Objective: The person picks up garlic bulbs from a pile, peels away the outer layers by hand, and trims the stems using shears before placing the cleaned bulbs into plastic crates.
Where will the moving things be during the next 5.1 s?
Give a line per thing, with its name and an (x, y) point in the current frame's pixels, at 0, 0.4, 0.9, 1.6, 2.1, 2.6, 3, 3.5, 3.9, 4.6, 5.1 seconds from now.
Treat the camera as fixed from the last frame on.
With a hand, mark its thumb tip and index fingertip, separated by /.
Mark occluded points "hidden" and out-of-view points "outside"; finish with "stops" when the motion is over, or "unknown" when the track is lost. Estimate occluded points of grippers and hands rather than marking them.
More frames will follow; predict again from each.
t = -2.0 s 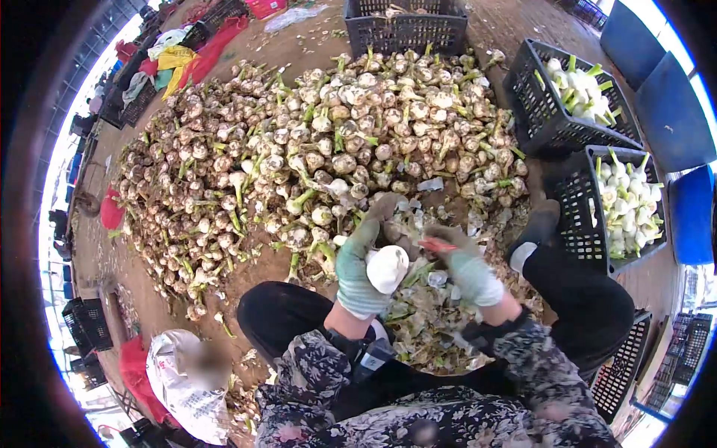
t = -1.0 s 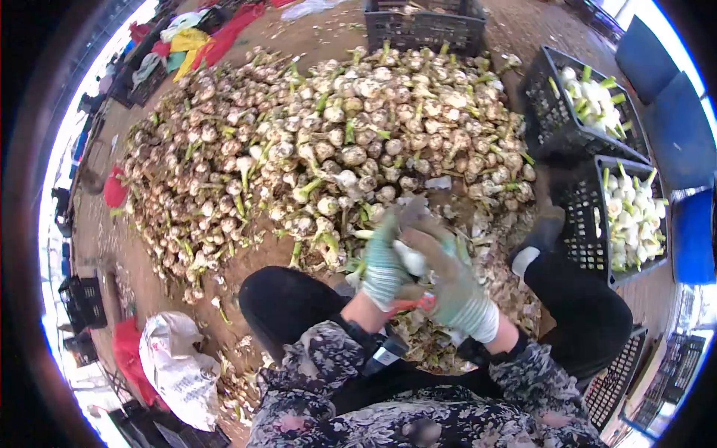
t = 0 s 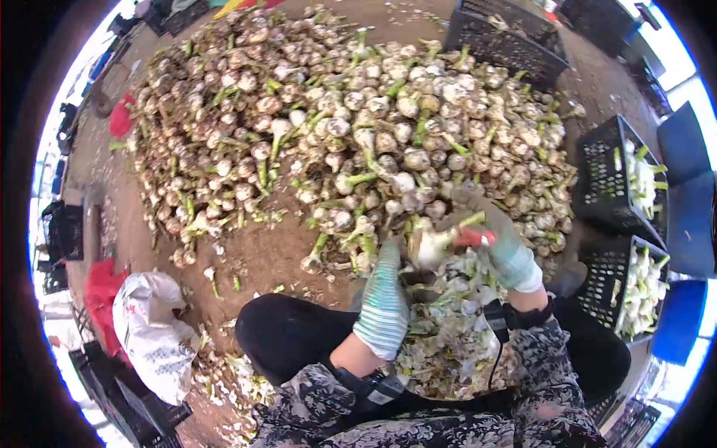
garlic bulb with green stem: (432, 246) (457, 277) (480, 324) (536, 357) (525, 377) (528, 377) (524, 361) (531, 356) (525, 353) (490, 353) (627, 312)
small red-handled trimming tool: (474, 237) (511, 291) (511, 328) (564, 351) (522, 355) (552, 359) (536, 361) (530, 368) (555, 342) (540, 336) (631, 328)
left hand: (398, 245)/(417, 243) (464, 303)/(442, 258) (482, 354)/(473, 320) (539, 377)/(541, 336) (536, 396)/(529, 342) (532, 397)/(529, 349) (528, 384)/(527, 337) (543, 352)/(526, 318) (527, 350)/(523, 326) (493, 329)/(503, 311) (520, 322)/(511, 300)
right hand: (464, 225)/(453, 194) (490, 286)/(490, 249) (512, 335)/(504, 286) (559, 352)/(556, 333) (523, 348)/(528, 324) (550, 370)/(538, 348) (542, 359)/(541, 345) (537, 361)/(544, 342) (559, 343)/(554, 330) (532, 345)/(535, 326) (622, 320)/(619, 300)

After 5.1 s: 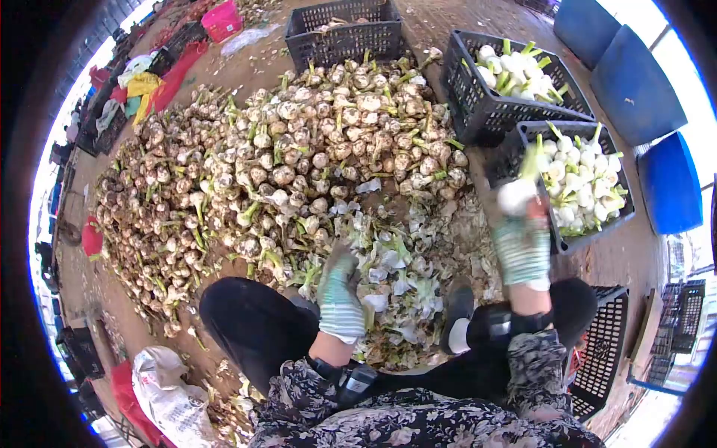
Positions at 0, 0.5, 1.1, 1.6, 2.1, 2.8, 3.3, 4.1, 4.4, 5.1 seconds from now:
garlic bulb with green stem: hidden hidden (377, 279) (377, 279) (382, 275) (386, 278) (374, 285) (382, 279) (365, 292) (336, 286)
small red-handled trimming tool: (538, 211) (430, 181) (416, 276) (409, 273) (415, 275) (425, 270) (420, 288) (408, 281) (408, 260) (399, 334)
left hand: (351, 258)/(348, 245) (350, 263)/(353, 253) (359, 281)/(377, 258) (395, 294)/(360, 265) (398, 293)/(366, 261) (375, 291)/(377, 259) (394, 308)/(373, 256) (386, 297)/(369, 250) (356, 277)/(356, 247) (314, 267)/(333, 244)
right hand: (510, 207)/(499, 190) (428, 171)/(431, 171) (413, 273)/(405, 248) (398, 284)/(391, 255) (405, 270)/(398, 252) (419, 270)/(408, 255) (422, 270)/(415, 246) (404, 277)/(405, 268) (401, 267)/(400, 254) (398, 326)/(391, 299)

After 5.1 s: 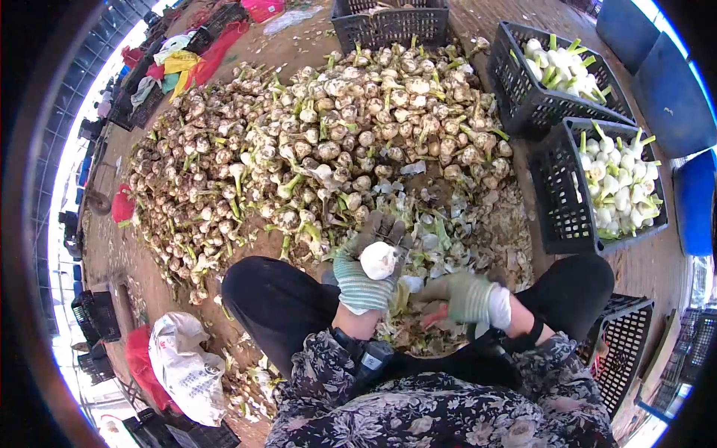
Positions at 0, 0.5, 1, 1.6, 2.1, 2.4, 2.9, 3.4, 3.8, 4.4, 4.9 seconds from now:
garlic bulb with green stem: (379, 260) (405, 264) (551, 185) hidden hidden hidden hidden hidden hidden hidden hidden
small red-handled trimming tool: (436, 315) (437, 276) (577, 215) (478, 275) (518, 307) (516, 313) (516, 305) (528, 316) (527, 302) (603, 363) (616, 383)
left hand: (359, 239)/(380, 217) (386, 236)/(404, 219) (413, 224)/(417, 211) (488, 284)/(490, 264) (534, 321)/(528, 311) (546, 326)/(541, 304) (536, 322)/(530, 298) (527, 318)/(534, 303) (531, 317)/(527, 290) (520, 309)/(514, 294) (514, 300)/(511, 285)
right hand: (436, 306)/(431, 279) (425, 288)/(423, 258) (536, 216)/(522, 184) (500, 263)/(522, 225) (535, 274)/(524, 239) (542, 303)/(582, 245) (526, 284)/(570, 237) (532, 314)/(517, 244) (525, 294)/(538, 257) (623, 342)/(614, 337) (623, 378)/(623, 363)

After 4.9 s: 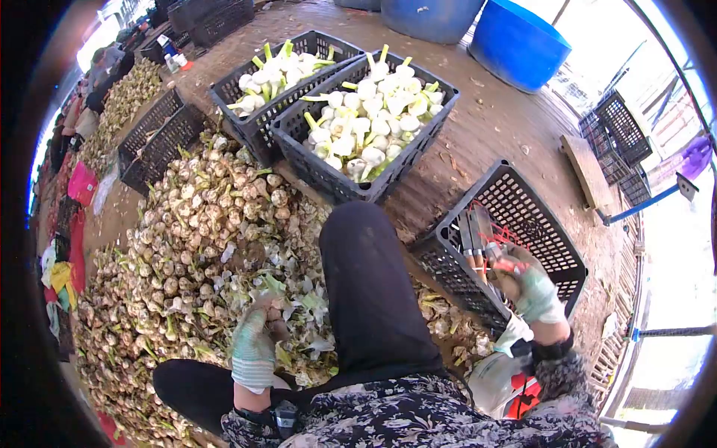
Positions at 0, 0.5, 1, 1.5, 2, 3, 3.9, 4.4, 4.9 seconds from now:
small red-handled trimming tool: (506, 267) (281, 359) (259, 365) (240, 368) (203, 277) (219, 267) (224, 266) (227, 268) (230, 269)
cleaver with wooden handle: (486, 244) (250, 289) (243, 296) (249, 314) (256, 314) stops
left hand: (259, 309)/(268, 297) (178, 365)/(177, 348) (165, 370)/(166, 356) (167, 358)/(169, 345) (176, 303)/(165, 277) (208, 275)/(205, 275) (214, 277)/(216, 273) stops
right hand: (506, 259)/(498, 244) (281, 336)/(250, 306) (258, 343)/(232, 319) (232, 352)/(223, 329) (196, 264)/(189, 239) (217, 254)/(223, 232) (226, 262)/(237, 256) (230, 261)/(242, 255) (231, 264)/(236, 252)

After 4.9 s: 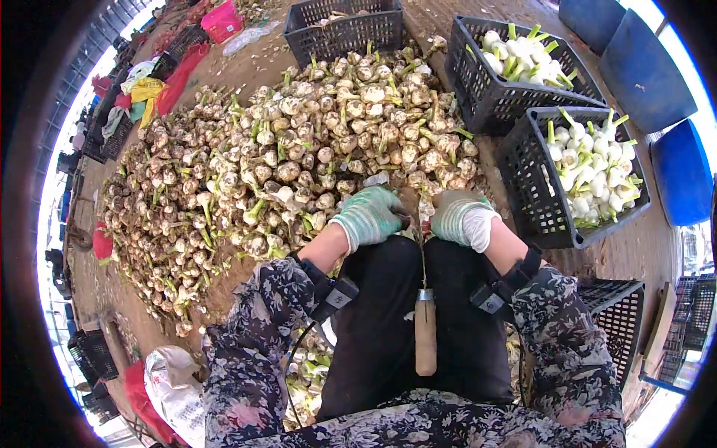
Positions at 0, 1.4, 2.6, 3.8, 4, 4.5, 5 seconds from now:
garlic bulb with green stem: hidden hidden (206, 226) (307, 235) (314, 236) (308, 241) (322, 239)
small red-handled trimming tool: (421, 224) (635, 351) (239, 290) (349, 244) (365, 247) (360, 256) (381, 227)
cleaver with wooden handle: (425, 291) (628, 246) hidden hidden hidden hidden hidden
left hand: (398, 221)/(400, 213) (268, 301)/(270, 302) (216, 233)/(216, 213) (327, 256)/(277, 216) (327, 257)/(281, 216) (292, 259)/(306, 217) (305, 250)/(321, 220)
right hand: (431, 223)/(436, 209) (624, 357)/(626, 320) (231, 281)/(228, 222) (341, 244)/(337, 212) (354, 247)/(347, 222) (343, 254)/(341, 216) (361, 222)/(358, 215)

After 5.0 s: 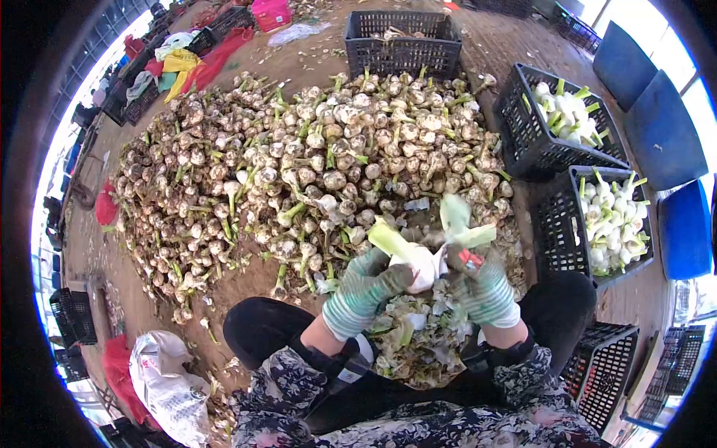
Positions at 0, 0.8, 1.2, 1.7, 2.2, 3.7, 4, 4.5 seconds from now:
garlic bulb with green stem: (417, 264) (411, 265) (413, 267) (421, 278) (428, 287) (392, 270) (378, 267) (584, 215)
small red-handled trimming tool: (469, 260) (450, 298) (447, 293) (467, 273) (472, 254) (459, 249) (455, 267) hidden
left hand: (415, 275)/(417, 246) (411, 289)/(408, 241) (415, 292)/(416, 248) (417, 290)/(425, 255) (426, 294)/(432, 256) (385, 234)/(374, 211) (375, 239)/(379, 201) (312, 209)/(338, 202)
right hand: (453, 253)/(448, 246) (429, 284)/(433, 254) (430, 285)/(425, 254) (448, 266)/(439, 249) (450, 251)/(443, 235) (442, 260)/(445, 244) (442, 275)/(445, 244) (598, 223)/(583, 205)

